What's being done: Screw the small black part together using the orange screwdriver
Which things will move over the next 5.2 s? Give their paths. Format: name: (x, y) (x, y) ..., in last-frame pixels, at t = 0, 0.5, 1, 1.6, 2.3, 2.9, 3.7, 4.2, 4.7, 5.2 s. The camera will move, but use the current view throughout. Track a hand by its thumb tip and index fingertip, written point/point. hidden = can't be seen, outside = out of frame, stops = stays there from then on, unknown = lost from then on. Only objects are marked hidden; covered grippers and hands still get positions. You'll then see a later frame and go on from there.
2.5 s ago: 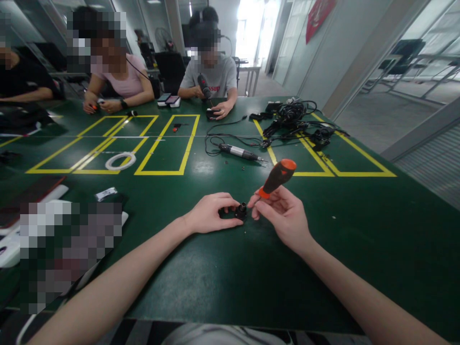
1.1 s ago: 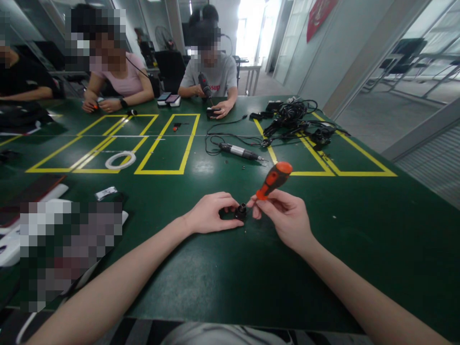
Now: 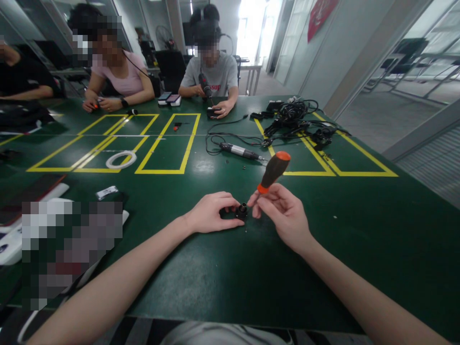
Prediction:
orange and black screwdriver: (270, 177) (270, 183) (270, 183) (274, 178) (274, 182) (276, 181) (273, 179) (273, 182) (273, 180) (274, 186)

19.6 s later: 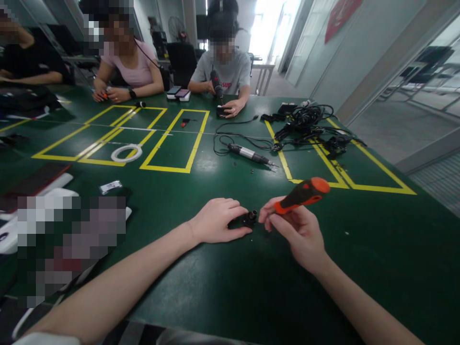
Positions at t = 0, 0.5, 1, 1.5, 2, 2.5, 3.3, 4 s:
orange and black screwdriver: (290, 201) (284, 192) (298, 198) (279, 197) (285, 199) (296, 195) (307, 194) (298, 197)
right hand: (269, 211)/(266, 212) (266, 207)/(263, 211) (285, 200)/(269, 194) (264, 206)/(269, 167) (285, 201)/(287, 180) (308, 169)/(306, 197) (356, 160)/(305, 196) (344, 174)/(305, 203)

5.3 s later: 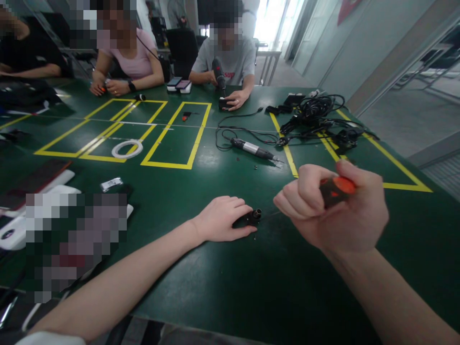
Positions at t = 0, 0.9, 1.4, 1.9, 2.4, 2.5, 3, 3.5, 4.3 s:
orange and black screwdriver: (320, 197) (313, 200) (308, 190) (328, 200) (320, 200) (314, 195) (310, 193) (325, 202) (314, 199)
right hand: (351, 146)/(329, 210) (339, 161)/(306, 209) (356, 154)/(313, 181) (372, 149)/(325, 208) (380, 158)/(319, 207) (369, 164)/(314, 194) (364, 154)/(310, 199) (383, 149)/(317, 208) (388, 164)/(306, 220)

